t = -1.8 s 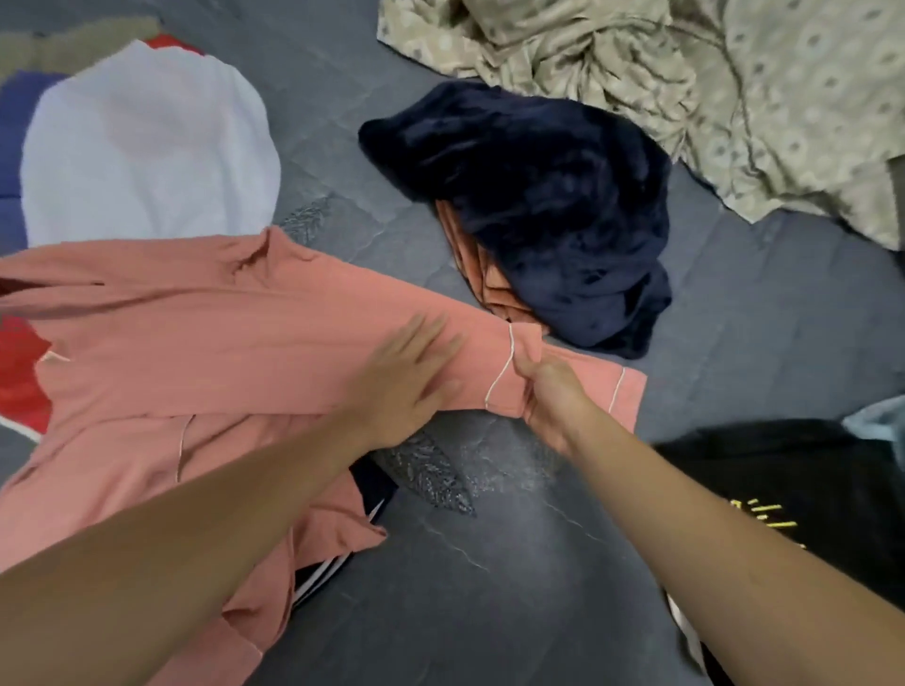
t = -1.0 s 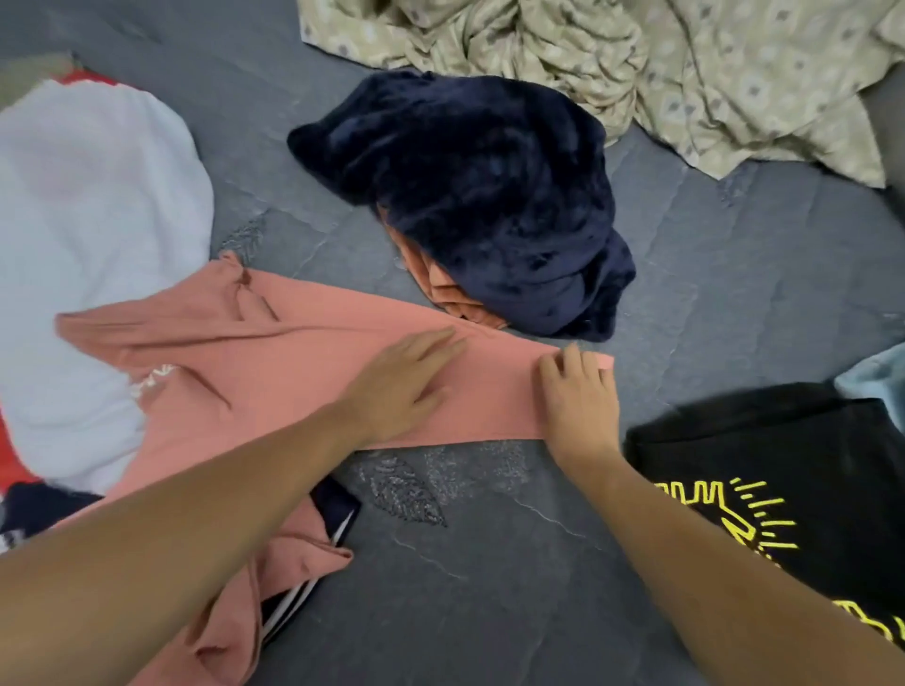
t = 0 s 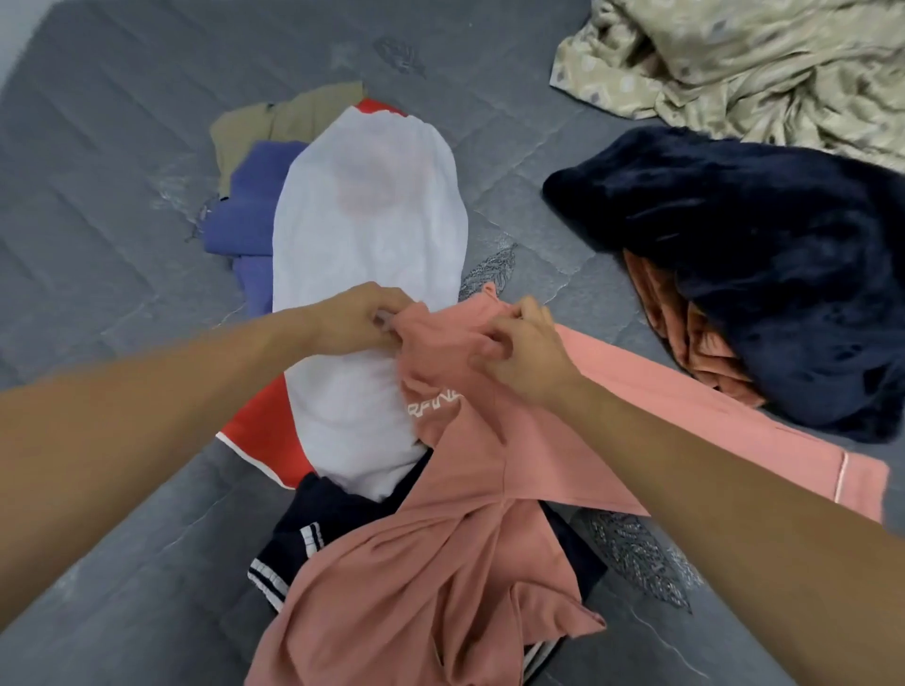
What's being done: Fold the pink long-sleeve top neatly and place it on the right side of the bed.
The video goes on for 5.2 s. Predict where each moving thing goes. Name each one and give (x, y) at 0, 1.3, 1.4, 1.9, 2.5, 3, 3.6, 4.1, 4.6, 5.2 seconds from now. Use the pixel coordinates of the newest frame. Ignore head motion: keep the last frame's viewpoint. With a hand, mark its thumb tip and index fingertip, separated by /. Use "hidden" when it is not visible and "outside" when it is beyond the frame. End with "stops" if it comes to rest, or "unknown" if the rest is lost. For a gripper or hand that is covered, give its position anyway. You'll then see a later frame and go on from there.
pink long-sleeve top: (474, 474) (469, 441) (470, 436) (454, 463) (464, 497) (472, 574) (482, 606) (488, 589) (482, 569) (475, 549)
left hand: (399, 348)/(420, 329) (410, 273)/(397, 262) (405, 274)/(406, 246) (445, 425)/(438, 376) outside outside outside outside outside outside/(511, 591)
right hand: (470, 358)/(476, 345) (536, 318)/(549, 321) (527, 314)/(543, 313) (480, 446)/(477, 403) outside/(503, 668) outside outside outside outside (579, 571)/(580, 507)

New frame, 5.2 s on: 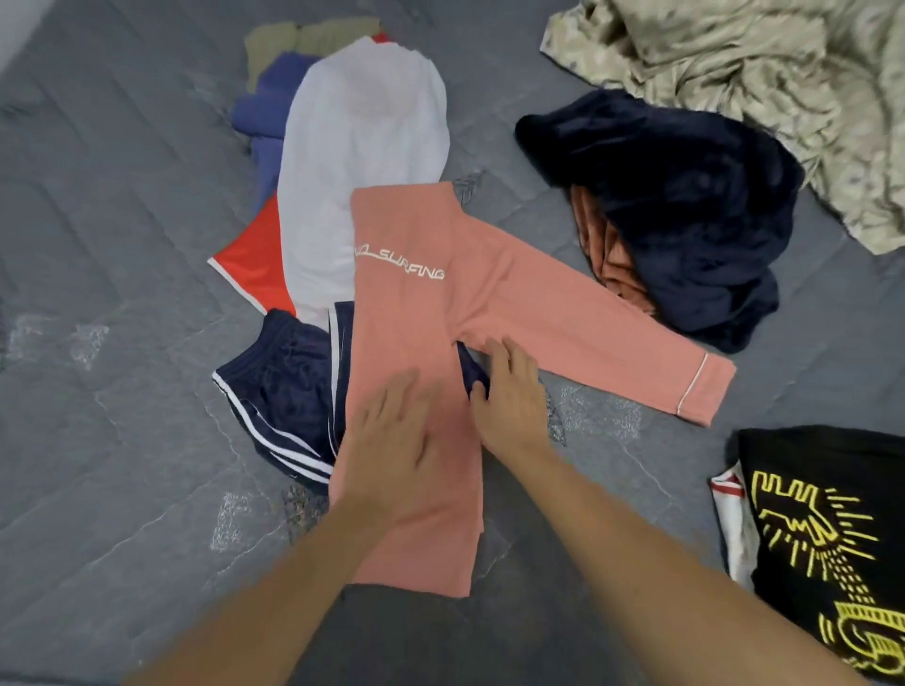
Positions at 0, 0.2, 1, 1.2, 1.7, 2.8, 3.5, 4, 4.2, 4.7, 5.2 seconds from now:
pink long-sleeve top: (407, 361) (407, 361) (458, 339) (459, 342) (436, 349) (418, 316) (409, 345) (416, 374) (416, 374) (419, 393) (433, 441)
left hand: (423, 433)/(427, 384) (495, 359)/(507, 319) (644, 394)/(626, 331) (646, 400)/(627, 331) (571, 328)/(566, 315) (438, 189)/(462, 224) (383, 251)/(372, 256) (393, 347)/(396, 306) (364, 481)/(380, 422) (347, 564)/(358, 525) (376, 638)/(391, 619)
right hand: (482, 390)/(491, 348) (530, 347)/(536, 309) (685, 365)/(697, 368) (686, 362)/(696, 359) (598, 293)/(585, 301) (437, 187)/(427, 192) (449, 259)/(463, 260) (450, 324)/(456, 288) (447, 466)/(452, 412) (442, 539)/(460, 491) (497, 581)/(500, 574)

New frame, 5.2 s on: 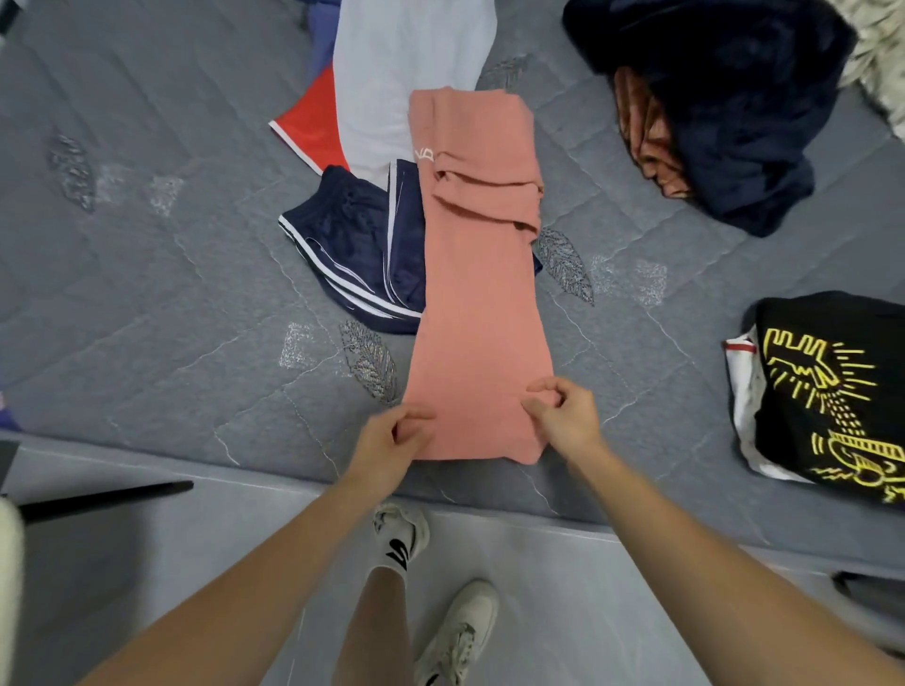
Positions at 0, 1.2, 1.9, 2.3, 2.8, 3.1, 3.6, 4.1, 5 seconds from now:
pink long-sleeve top: (478, 276) (482, 256) (485, 255) (486, 252) (485, 252) (485, 251) (496, 328) (501, 275) (518, 270)
left hand: (422, 434)/(436, 416) (441, 367)/(431, 384) (451, 363)/(432, 383) (443, 368)/(422, 377) (441, 413)/(451, 360) (442, 384)/(472, 339) (447, 487)/(474, 436) (453, 212)/(451, 218) (515, 198)/(498, 177)
right hand: (527, 403)/(530, 393) (538, 371)/(548, 402) (555, 376)/(574, 378) (520, 401)/(518, 390) (529, 411)/(511, 365) (536, 373)/(507, 332) (567, 454)/(526, 430) (548, 231)/(556, 238) (564, 198)/(570, 192)

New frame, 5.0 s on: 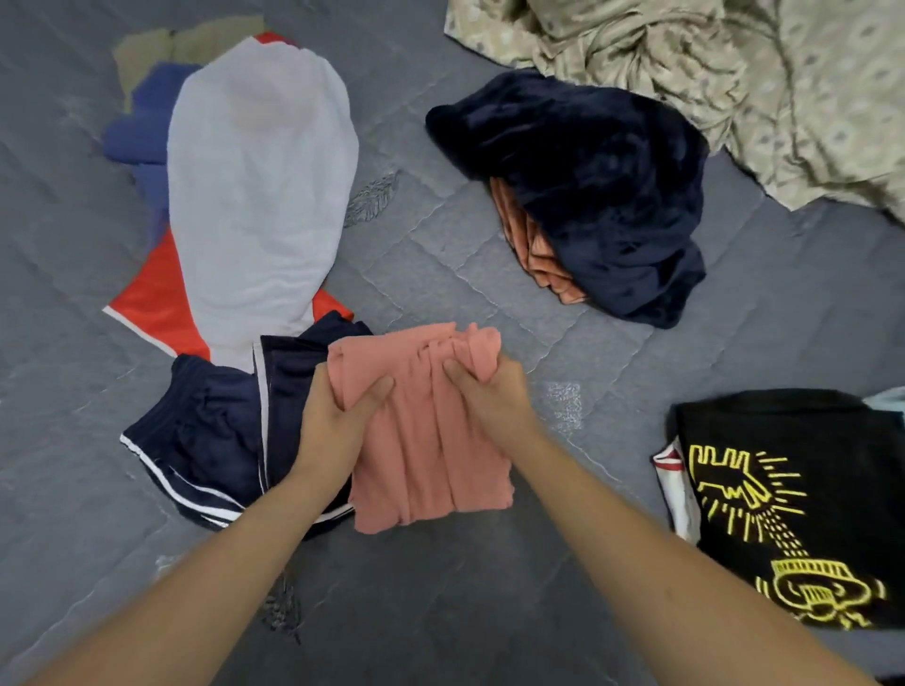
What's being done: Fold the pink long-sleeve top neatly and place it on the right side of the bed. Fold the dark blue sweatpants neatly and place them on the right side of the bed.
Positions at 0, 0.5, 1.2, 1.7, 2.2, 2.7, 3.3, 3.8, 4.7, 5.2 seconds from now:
pink long-sleeve top: (421, 427) (743, 464) (774, 499) (776, 486) (776, 486) (776, 486) hidden hidden hidden hidden
dark blue sweatpants with white stripes: (247, 424) (247, 424) (247, 424) (247, 424) (247, 424) (247, 424) (350, 425) (286, 449) hidden hidden
left hand: (389, 383)/(364, 365) (815, 409)/(765, 378) (855, 518)/(837, 462) (821, 527)/(805, 453) (779, 490)/(749, 417) (309, 464)/(276, 400) (192, 435)/(157, 405) (115, 453)/(94, 434) unknown
right hand: (447, 364)/(453, 353) (890, 392)/(889, 385) (866, 500)/(848, 449) (902, 493)/outside (834, 458)/(828, 398) (337, 439)/(341, 376) (226, 450)/(224, 379) (130, 429)/(144, 398) unknown

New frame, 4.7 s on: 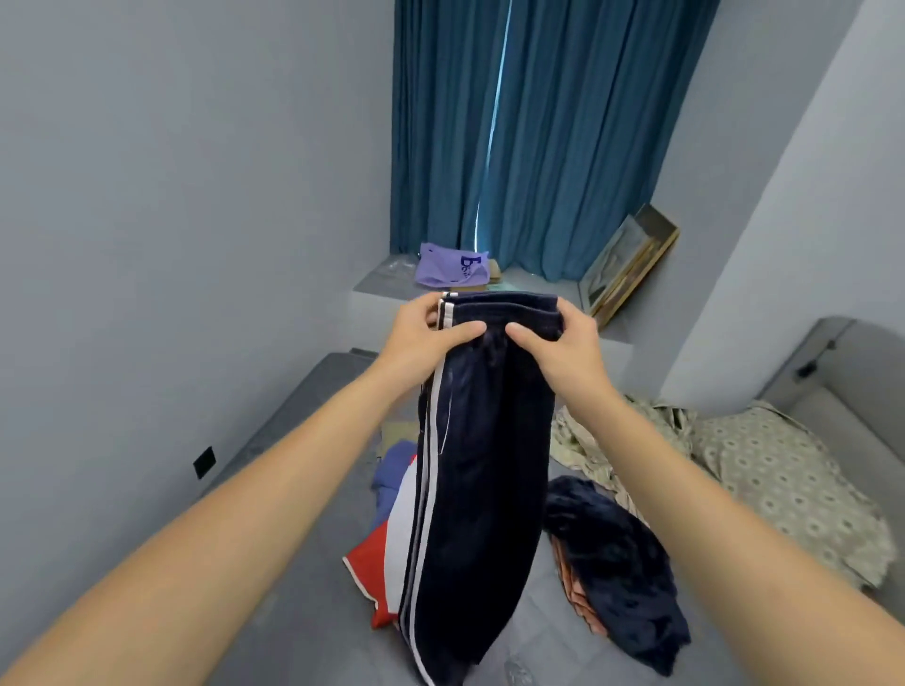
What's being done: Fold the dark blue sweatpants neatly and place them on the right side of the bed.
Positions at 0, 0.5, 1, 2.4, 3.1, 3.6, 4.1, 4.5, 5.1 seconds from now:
dark blue sweatpants with white stripes: (481, 495) (516, 522) outside (422, 627) outside outside outside outside outside
left hand: (480, 332)/(470, 312) (492, 332)/(486, 305) (502, 397)/(494, 359) (426, 509)/(425, 496) (412, 586)/(412, 563) outside outside outside outside
right hand: (511, 329)/(519, 311) (529, 332)/(527, 310) (552, 395)/(548, 370) (444, 507)/(445, 501) (421, 584)/(430, 561) outside outside outside outside

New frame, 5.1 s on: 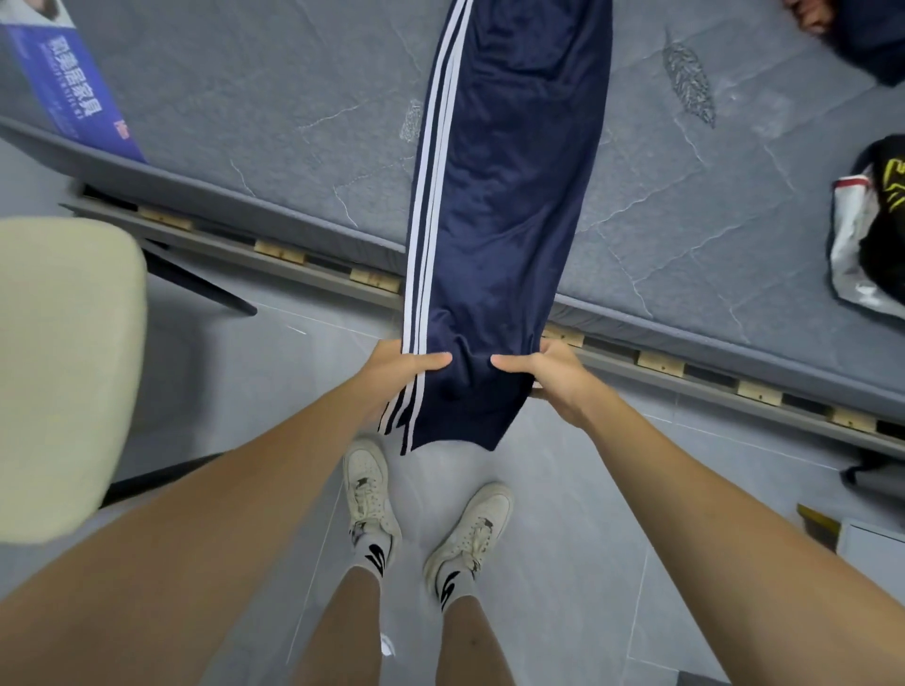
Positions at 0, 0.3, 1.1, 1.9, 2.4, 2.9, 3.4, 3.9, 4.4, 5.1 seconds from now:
dark blue sweatpants with white stripes: (512, 120) (515, 155) (547, 102) (539, 88) (531, 22) (527, 36) (527, 36) (531, 65) (533, 70) (518, 68)
left hand: (451, 361)/(442, 353) (449, 429)/(442, 398) (428, 399)/(455, 361) (501, 63)/(487, 84) outside (518, 30)/outside (458, 196)/(482, 132) (441, 214)/(486, 159) (476, 128)/(480, 106) (485, 18)/(451, 41)
right hand: (488, 364)/(497, 346) (489, 396)/(503, 377) (533, 378)/(524, 368) (599, 84)/(604, 86) outside (539, 29)/outside (538, 202)/(539, 129) (596, 213)/(550, 168) (599, 127)/(601, 129) (584, 47)/(601, 59)

